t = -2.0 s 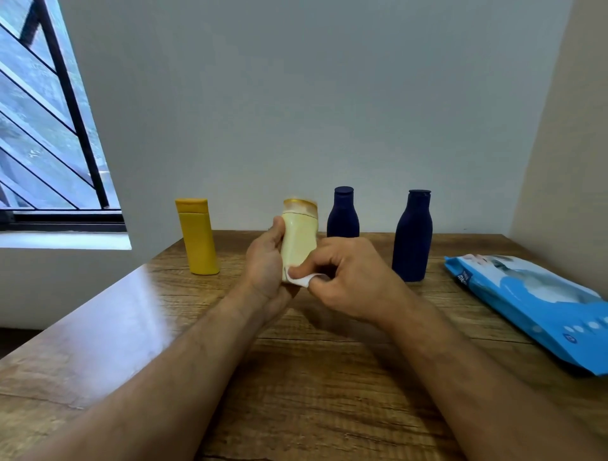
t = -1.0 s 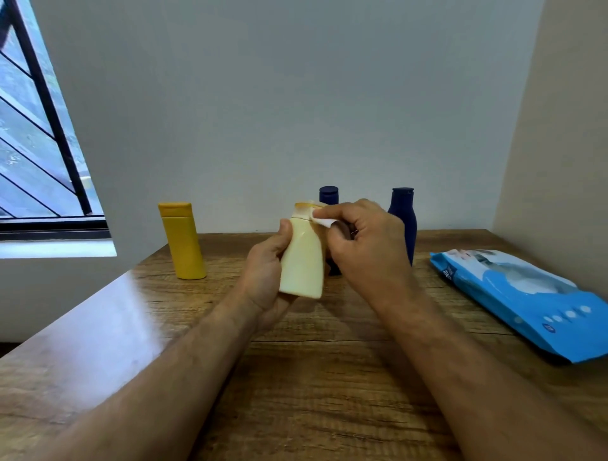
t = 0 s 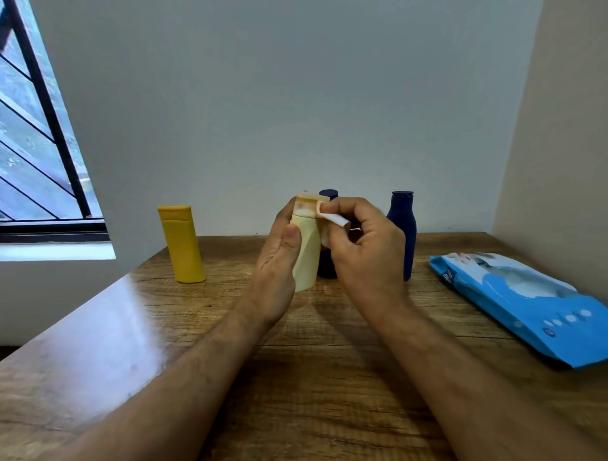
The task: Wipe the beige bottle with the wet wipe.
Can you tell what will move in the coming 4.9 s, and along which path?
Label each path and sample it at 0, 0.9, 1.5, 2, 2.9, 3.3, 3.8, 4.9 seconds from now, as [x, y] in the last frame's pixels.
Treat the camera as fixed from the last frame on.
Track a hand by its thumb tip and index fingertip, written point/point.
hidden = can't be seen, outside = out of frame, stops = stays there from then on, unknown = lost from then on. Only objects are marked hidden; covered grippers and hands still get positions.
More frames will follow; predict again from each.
beige bottle: [308, 242] [304, 239] [291, 239] [277, 254] [303, 256] [279, 243] [276, 241] [308, 212]
white wet wipe: [332, 217] [326, 217] [308, 228] [296, 258] [315, 227] [300, 249] [291, 262] [296, 233]
left hand: [297, 221]/[314, 193] [291, 215]/[313, 195] [270, 218]/[297, 213] [265, 205]/[306, 218] [283, 216]/[322, 230] [251, 211]/[289, 222] [244, 210]/[285, 227] [316, 265]/[325, 228]
right hand: [329, 213]/[325, 200] [323, 213]/[319, 201] [317, 227]/[301, 213] [288, 258]/[279, 251] [317, 225]/[308, 210] [304, 246]/[289, 237] [297, 261]/[278, 254] [302, 232]/[290, 213]

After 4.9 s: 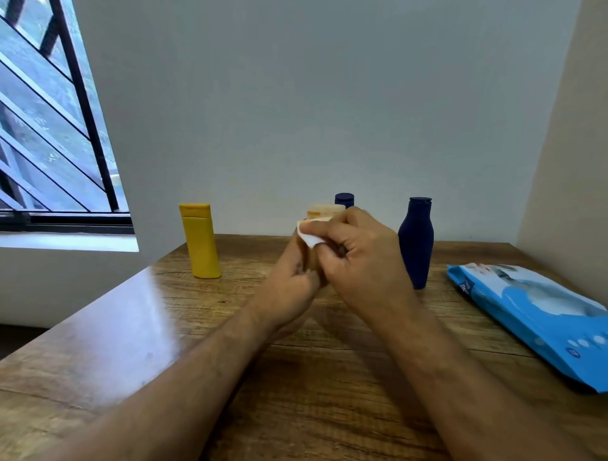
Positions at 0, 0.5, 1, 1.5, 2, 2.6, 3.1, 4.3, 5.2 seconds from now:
beige bottle: [323, 215] [299, 235] [305, 237] [294, 241] [300, 241] [303, 241] [293, 233] [309, 256] [308, 253]
white wet wipe: [310, 235] [333, 237] [340, 221] [317, 242] [332, 232] [334, 231] [350, 221] [340, 233] [332, 238]
left hand: [328, 268]/[338, 231] [315, 263]/[313, 224] [304, 263]/[308, 223] [295, 257]/[300, 225] [293, 261]/[302, 226] [297, 264]/[308, 228] [309, 256]/[293, 216] [314, 260]/[317, 223] [331, 247]/[314, 228]
right hand: [316, 235]/[305, 215] [327, 234]/[320, 225] [341, 218]/[329, 203] [314, 237]/[299, 227] [328, 230]/[317, 216] [330, 229]/[321, 214] [352, 219]/[343, 202] [334, 228]/[331, 216] [324, 240]/[319, 227]

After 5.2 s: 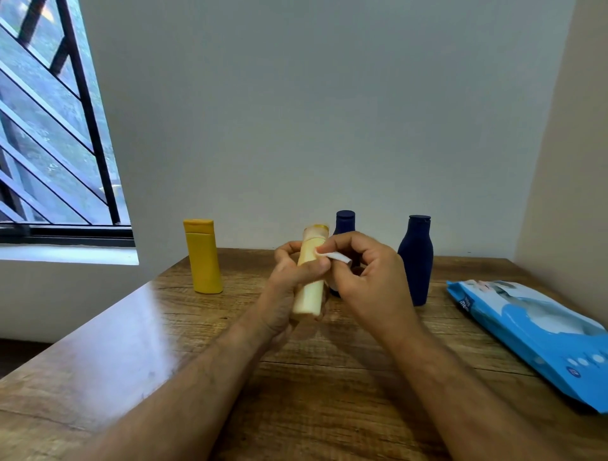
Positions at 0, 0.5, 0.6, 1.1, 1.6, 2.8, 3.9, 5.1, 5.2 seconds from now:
beige bottle: [311, 271] [293, 258] [290, 258] [298, 250] [312, 253] [299, 253] [286, 264] [289, 267] [289, 270]
white wet wipe: [334, 257] [308, 291] [305, 293] [318, 269] [350, 246] [356, 235] [305, 248] stops
left hand: [334, 266]/[317, 245] [281, 248]/[310, 246] [276, 246]/[307, 245] [284, 236]/[285, 219] [283, 248]/[324, 227] [309, 267]/[300, 237] [316, 256]/[305, 249] stops
right hand: [327, 258]/[322, 245] [308, 289]/[293, 282] [305, 293]/[290, 286] [312, 267]/[304, 260] [348, 231]/[342, 220] [356, 230]/[350, 219] [307, 265]/[299, 248] stops

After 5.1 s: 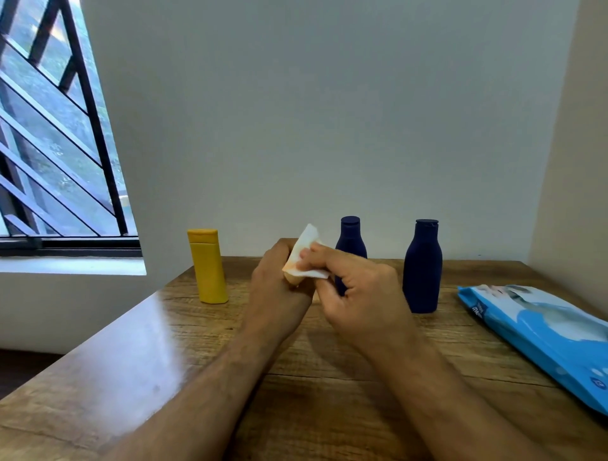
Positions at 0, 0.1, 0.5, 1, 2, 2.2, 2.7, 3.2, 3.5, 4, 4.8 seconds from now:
beige bottle: [294, 276] [294, 279] [298, 277] [293, 278] [279, 264] [307, 268] [301, 254] [289, 254] [304, 265] [288, 263] [304, 269]
white wet wipe: [304, 256] [305, 257] [312, 252] [341, 246] [304, 280] [326, 260] [338, 256] [339, 249] [315, 262] [310, 262] [313, 256]
left hand: [319, 264]/[311, 255] [321, 265]/[312, 259] [326, 267]/[318, 256] [306, 279]/[304, 253] [270, 253]/[279, 241] [300, 253]/[294, 229] [301, 252]/[307, 234] [295, 254]/[300, 236] [302, 259]/[320, 253] [307, 241]/[312, 238] [288, 242]/[321, 242]
right hand: [312, 275]/[302, 250] [311, 277]/[302, 255] [319, 270]/[310, 250] [344, 247]/[338, 233] [304, 283]/[296, 273] [324, 261]/[318, 247] [336, 247]/[334, 237] [345, 238]/[346, 227] [317, 274]/[307, 261] [309, 273]/[302, 259] [312, 274]/[301, 255]

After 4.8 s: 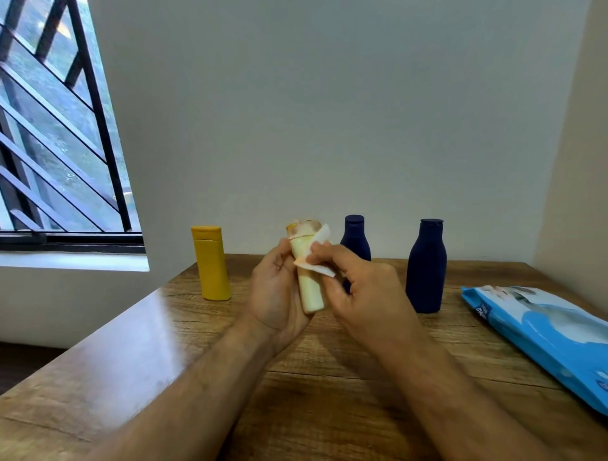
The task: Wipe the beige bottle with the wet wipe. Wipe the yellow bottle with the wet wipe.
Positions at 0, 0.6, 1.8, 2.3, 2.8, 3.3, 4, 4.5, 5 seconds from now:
beige bottle: [308, 267] [320, 277] [296, 272] [293, 270] [288, 267] [288, 268] [276, 249] stops
yellow bottle: [211, 263] [211, 263] [211, 263] [211, 263] [211, 263] [211, 263] [209, 254] [215, 250] [277, 244]
white wet wipe: [317, 254] [317, 253] [337, 274] [332, 276] [332, 282] [334, 285] [337, 280] [330, 281] [353, 255]
left hand: [292, 239]/[325, 240] [297, 246]/[336, 254] [303, 251]/[280, 234] [311, 280]/[279, 244] [302, 286]/[279, 272] [302, 292]/[274, 280] [233, 255]/[189, 238] [237, 249]/[197, 239] [305, 241]/[284, 226]
right hand: [316, 272]/[305, 252] [319, 277]/[307, 250] [334, 263]/[336, 256] [333, 271]/[333, 256] [328, 275]/[334, 258] [329, 278]/[338, 261] [333, 274]/[341, 256] [326, 275]/[332, 257] [352, 268]/[358, 222]

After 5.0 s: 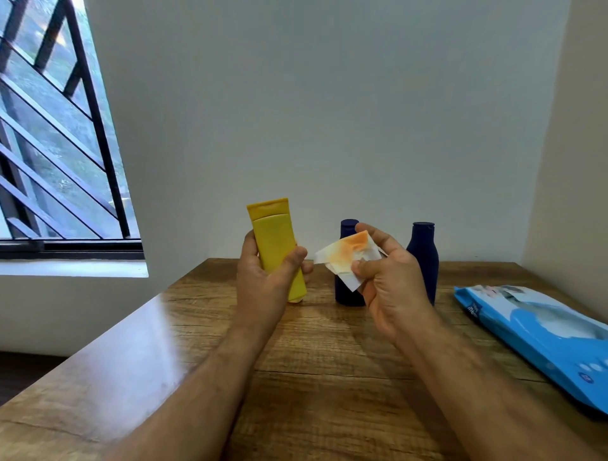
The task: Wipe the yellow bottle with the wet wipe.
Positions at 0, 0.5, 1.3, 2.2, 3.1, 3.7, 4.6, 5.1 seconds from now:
yellow bottle: [276, 249] [284, 250] [297, 256] [298, 265] [284, 264] [319, 288] [283, 270] [289, 271]
white wet wipe: [349, 258] [340, 255] [329, 272] [333, 281] [329, 277] [330, 254] [293, 295] [292, 284]
left hand: [303, 245]/[283, 231] [307, 258]/[284, 223] [337, 263]/[319, 248] [333, 271]/[327, 255] [318, 262]/[312, 249] [309, 241]/[346, 264] [260, 232]/[301, 249] [268, 231]/[308, 251]
right hand: [348, 270]/[353, 226] [346, 260]/[347, 235] [337, 249]/[320, 264] [337, 262]/[341, 258] [328, 257]/[323, 261] [342, 255]/[331, 237] [292, 314]/[279, 288] [290, 302]/[284, 279]

